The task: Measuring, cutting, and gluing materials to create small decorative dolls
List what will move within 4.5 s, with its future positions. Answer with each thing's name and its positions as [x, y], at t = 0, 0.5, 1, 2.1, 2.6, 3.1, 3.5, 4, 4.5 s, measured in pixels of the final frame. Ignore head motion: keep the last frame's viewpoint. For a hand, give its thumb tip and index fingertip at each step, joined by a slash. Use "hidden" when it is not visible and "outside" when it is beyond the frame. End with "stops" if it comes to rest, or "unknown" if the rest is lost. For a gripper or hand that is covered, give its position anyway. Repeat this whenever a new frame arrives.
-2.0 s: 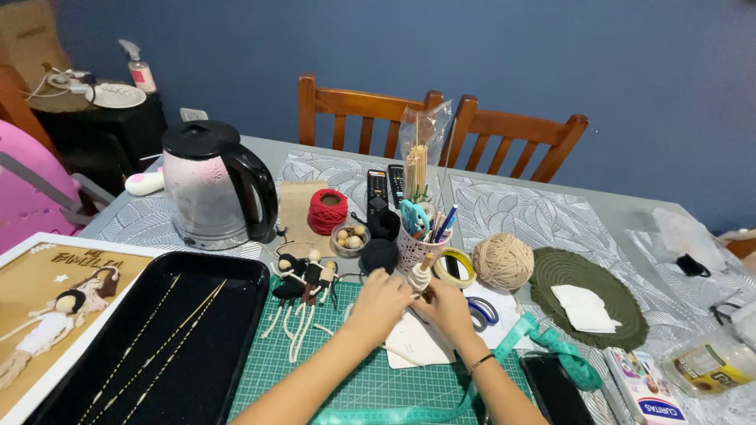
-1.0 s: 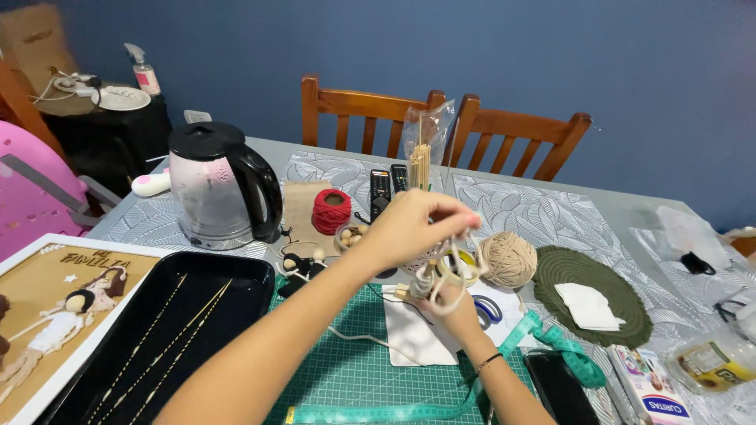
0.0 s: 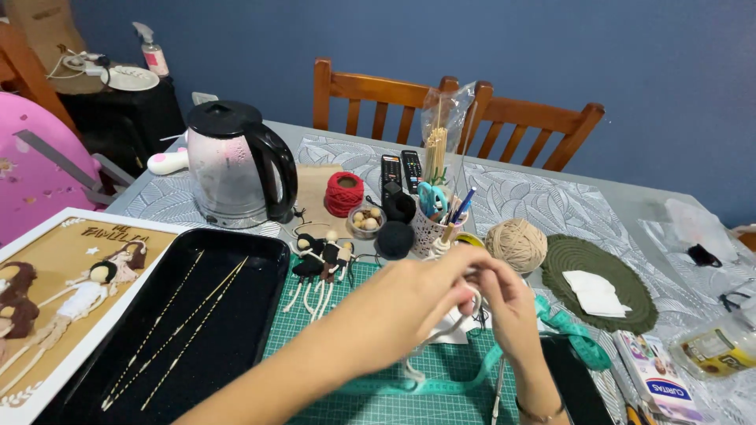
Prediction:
white cotton cord: [446, 325] [406, 358] [399, 359] [390, 351] [386, 351] [366, 392] [353, 366] [352, 348] [343, 340]
green measuring tape: [496, 354] [496, 354] [496, 354] [454, 350] [446, 347] [449, 342] [451, 344] [405, 346] [405, 331]
right hand: [488, 279]/[457, 265] [441, 415]/[442, 408] outside/[363, 423] [368, 392]/[365, 382] [347, 392]/[342, 393] [369, 402]/[368, 400] [430, 369]/[425, 380] [454, 344]/[445, 349] [457, 328]/[451, 333]

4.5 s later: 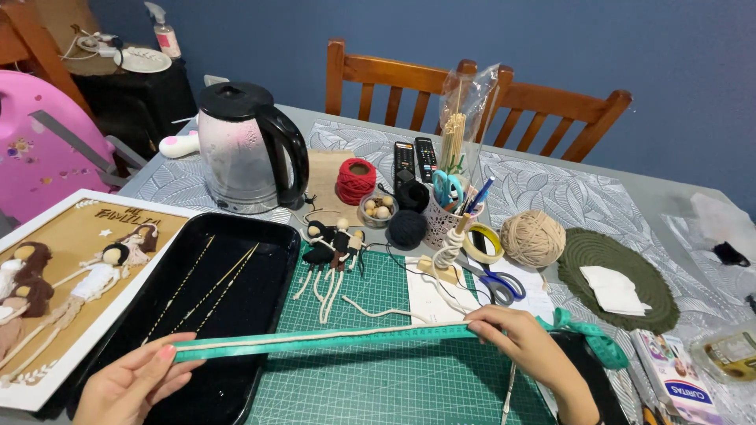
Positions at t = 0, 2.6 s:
white cotton cord: [354, 333] [416, 363]
green measuring tape: [425, 334] [452, 358]
left hand: [172, 352]/[190, 336] [303, 376]/[308, 349]

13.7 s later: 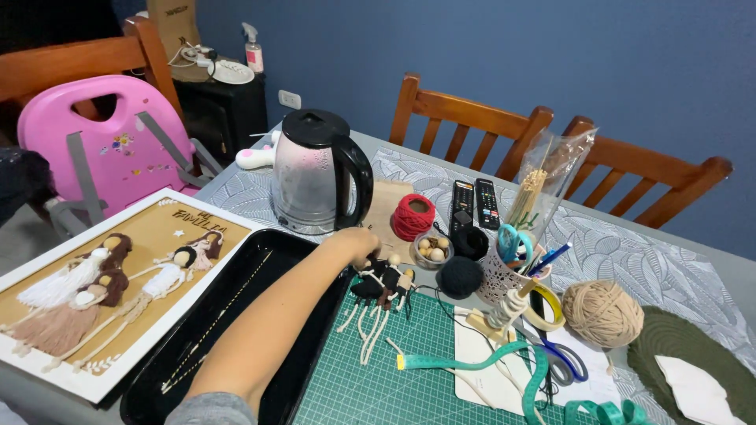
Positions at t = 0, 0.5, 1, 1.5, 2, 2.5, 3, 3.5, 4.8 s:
small doll in black dress: [369, 282] [397, 275] outside outside outside outside outside outside outside
left hand: [369, 267]/[372, 257] [393, 251]/[389, 238] [394, 420]/[372, 401] outside/[394, 405] outside outside outside outside outside

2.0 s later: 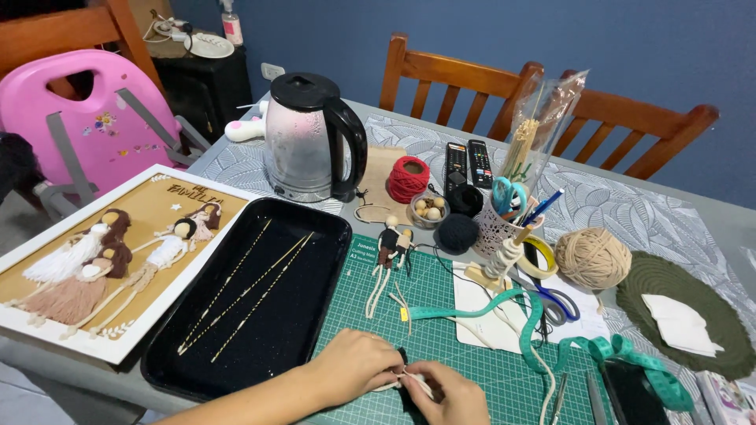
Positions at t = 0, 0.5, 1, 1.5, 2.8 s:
white cotton cord: [416, 379] [433, 390] [440, 402] [442, 408] [471, 390]
small doll in black dress: [404, 378] [414, 385] [414, 385] [414, 390] [404, 374]
left hand: [400, 381]/[391, 373] [396, 377]/[391, 377] [396, 379]/[392, 376] [396, 380]/[391, 379] [493, 400]/[487, 364]
right hand: [406, 381]/[408, 373] [474, 412]/[467, 401] outside outside [483, 424]/[487, 411]

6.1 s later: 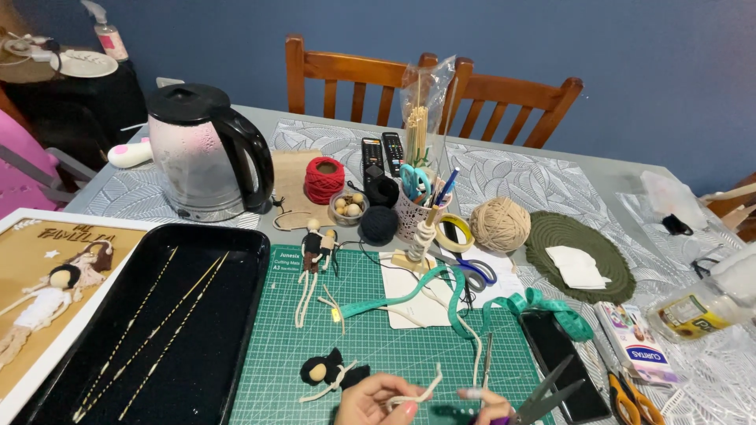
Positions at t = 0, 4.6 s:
small doll in black dress: [334, 374] [302, 229]
right hand: [471, 419]/outside [284, 227]/[296, 212]

